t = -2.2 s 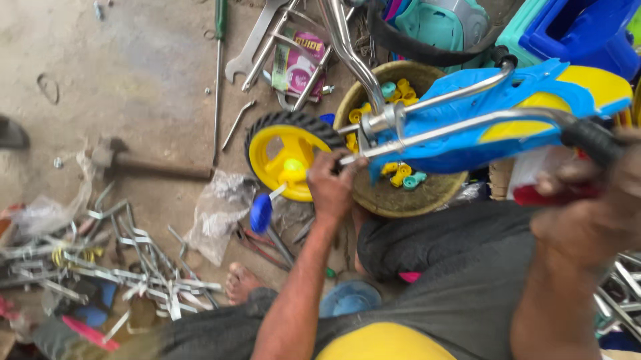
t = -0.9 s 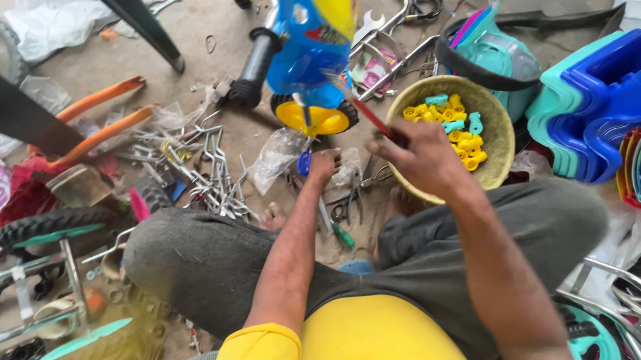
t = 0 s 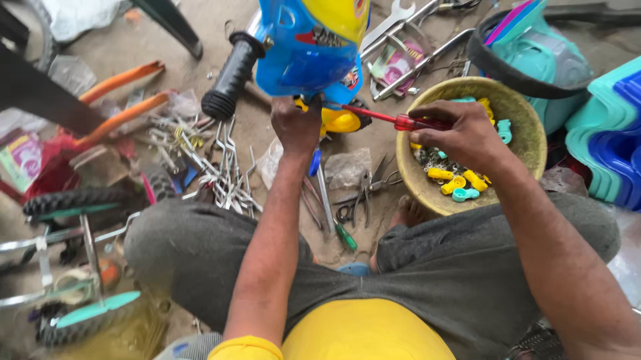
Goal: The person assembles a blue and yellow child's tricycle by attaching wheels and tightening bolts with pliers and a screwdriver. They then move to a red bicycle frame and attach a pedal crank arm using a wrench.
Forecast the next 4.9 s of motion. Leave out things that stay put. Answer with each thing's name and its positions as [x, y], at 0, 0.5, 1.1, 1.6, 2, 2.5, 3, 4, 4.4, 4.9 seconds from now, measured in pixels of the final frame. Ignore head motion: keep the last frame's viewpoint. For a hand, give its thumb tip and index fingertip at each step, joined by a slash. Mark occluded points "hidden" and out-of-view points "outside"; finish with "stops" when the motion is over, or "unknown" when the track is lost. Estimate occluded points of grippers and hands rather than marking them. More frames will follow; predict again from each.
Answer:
blue and yellow tricycle: [311, 55] [302, 59] [311, 57] [313, 57] [313, 56] [310, 53] [313, 45] [313, 39] [317, 33] [320, 45]
red-handled screwdriver: [396, 120] [384, 116] [380, 110] [390, 116] [392, 113] [396, 96] [386, 96] [388, 106] [397, 120] [358, 176]
left hand: [319, 92]/[303, 84] [320, 83]/[308, 80] [325, 81]/[318, 82] [337, 86]/[328, 82] [339, 86]/[329, 83] [334, 86]/[329, 85] [331, 89]/[322, 94] [322, 88]/[323, 82] [334, 80]/[323, 75] [327, 91]/[313, 79]
right hand: [417, 138]/[414, 113] [407, 135]/[409, 112] [413, 121]/[408, 114] [427, 124]/[420, 116] [436, 117]/[426, 113] [431, 93]/[426, 92] [426, 109]/[416, 91] [422, 121]/[417, 106] [420, 134]/[420, 125] [379, 190]/[376, 180]

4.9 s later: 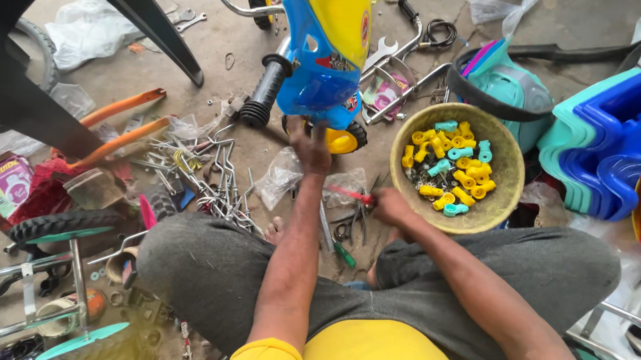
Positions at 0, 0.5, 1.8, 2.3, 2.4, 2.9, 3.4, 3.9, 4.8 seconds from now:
blue and yellow tricycle: [322, 72] [330, 63] [555, 133] [558, 156] [553, 161] [552, 166] [552, 164] [557, 158] [556, 164]
red-handled screwdriver: [353, 195] [334, 240] stops
left hand: [322, 116]/[308, 106] [315, 113]/[331, 119] [511, 200]/[493, 202] [508, 214]/[481, 216] [503, 220]/[474, 220] [498, 215]/[489, 219] [501, 214]/[487, 223] [509, 211]/[493, 223] [510, 217]/[490, 225]
right hand: [371, 209]/[368, 201] [335, 114]/[335, 113] [551, 196]/[554, 188] [544, 213]/[549, 201] [538, 220]/[543, 208] [536, 235]/[537, 227] [536, 234]/[553, 222] [548, 230]/[549, 216] [545, 235]/[548, 225]

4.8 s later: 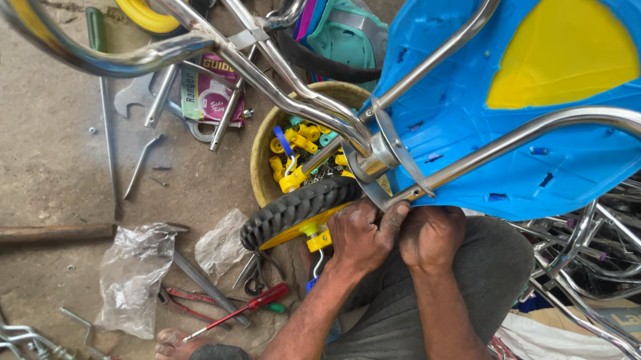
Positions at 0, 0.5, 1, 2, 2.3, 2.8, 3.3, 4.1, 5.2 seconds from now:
blue and yellow tricycle: [421, 125] [417, 111] [416, 112] [205, 118] [206, 56] [186, 52] [194, 46] [187, 42] [201, 26]
metal pliers: hidden hidden hidden hidden hidden [284, 227] [302, 168] [309, 174] [318, 144]
left hand: [405, 204]/[387, 208] [405, 195]/[381, 201] [403, 199]/[384, 199] [214, 144]/[219, 140] [210, 138]/[228, 175] [181, 133]/[218, 165] [189, 133]/[227, 162] [181, 124]/[218, 154] [205, 119]/[221, 160]
right hand: [430, 196]/[428, 183] [418, 179]/[405, 167] [438, 176]/[420, 161] [243, 222]/[249, 213] [243, 218]/[251, 199] [302, 257]/[289, 219] [316, 163]/[300, 163] [316, 164]/[322, 166] [313, 163]/[310, 151]

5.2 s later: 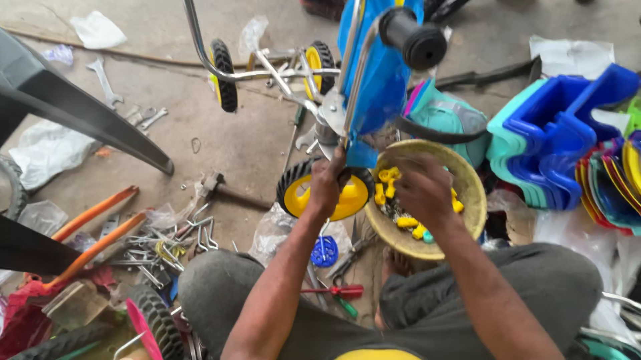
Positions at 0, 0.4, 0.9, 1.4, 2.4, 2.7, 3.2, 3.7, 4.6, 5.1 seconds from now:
blue and yellow tricycle: [349, 100] [357, 104] [374, 102] [375, 110] [384, 120] [422, 141] [445, 166] [441, 170] [434, 149] [430, 145]
metal pliers: [403, 163] [421, 180] [382, 185] [406, 186] [413, 200] [412, 227] [426, 242] [423, 249] [437, 244] [440, 229]
left hand: [338, 148]/[341, 176] [345, 149]/[343, 177] [355, 153]/[355, 178] [356, 159]/[359, 180] [369, 169]/[370, 189] [393, 195]/[372, 215] [416, 208]/[398, 224] [417, 214]/[397, 229] [405, 193]/[394, 214] [403, 186]/[393, 207]
right hand: [400, 181]/[396, 164] [399, 195]/[429, 163] [374, 202]/[385, 170] [383, 207]/[399, 173] [396, 217]/[410, 188] [421, 201]/[419, 196] [441, 216]/[439, 205] [440, 220]/[442, 215] [419, 256]/[450, 222] [424, 227]/[447, 204]

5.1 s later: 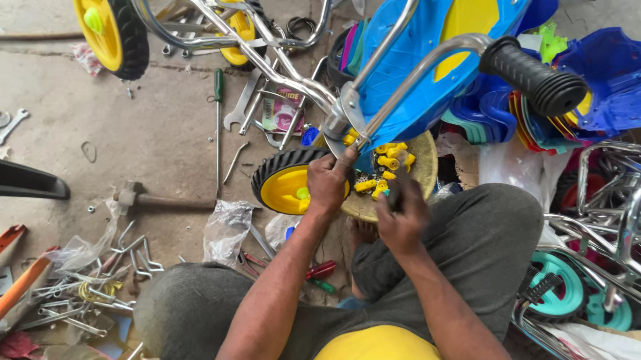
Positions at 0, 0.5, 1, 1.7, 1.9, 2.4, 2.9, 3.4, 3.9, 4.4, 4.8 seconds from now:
blue and yellow tricycle: [373, 100] [371, 90] [369, 97] [370, 94] [372, 94] [384, 100] [390, 106] [390, 107] [386, 107] [392, 118] [383, 108]
metal pliers: [397, 188] [381, 181] [385, 194] [381, 184] [385, 186] [388, 191] [396, 196] [400, 193] [393, 195] [400, 201] [387, 199]
left hand: [353, 150]/[347, 172] [354, 150]/[354, 152] [350, 147]/[350, 161] [353, 148]/[349, 172] [357, 151]/[354, 169] [365, 153]/[362, 170] [377, 162]/[370, 182] [380, 165]/[365, 183] [373, 165]/[359, 175] [375, 171]/[365, 173] [365, 169]/[348, 186]
right hand: [381, 188]/[400, 161] [374, 196]/[383, 162] [374, 221]/[370, 217] [375, 212]/[373, 192] [374, 217]/[378, 190] [378, 225]/[375, 209] [391, 223]/[379, 204] [406, 221]/[384, 203] [393, 228]/[384, 209] [396, 231]/[392, 218] [397, 227]/[376, 204]

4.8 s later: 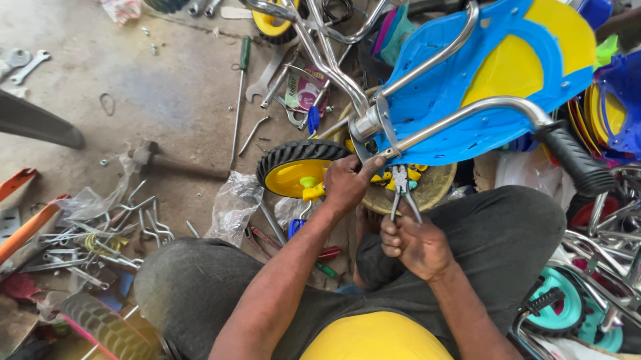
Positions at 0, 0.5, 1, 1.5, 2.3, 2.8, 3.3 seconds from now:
blue and yellow tricycle: [411, 100] [312, 109] [136, 133] [146, 145] [174, 147] [162, 131] [114, 138]
metal pliers: [403, 193] [355, 192] [317, 179] hidden hidden hidden [304, 201]
left hand: [383, 160]/[362, 175] [274, 146]/[276, 144] [146, 158]/[157, 147] [157, 185]/[173, 184] [173, 191]/[197, 197] [167, 184]/[163, 175] [151, 175]/[143, 178]
right hand: [409, 221]/[389, 197] [353, 218]/[349, 211] [315, 191]/[316, 190] [278, 198]/[271, 190] [285, 199]/[283, 193] [288, 177]/[291, 173] [349, 125]/[347, 120]

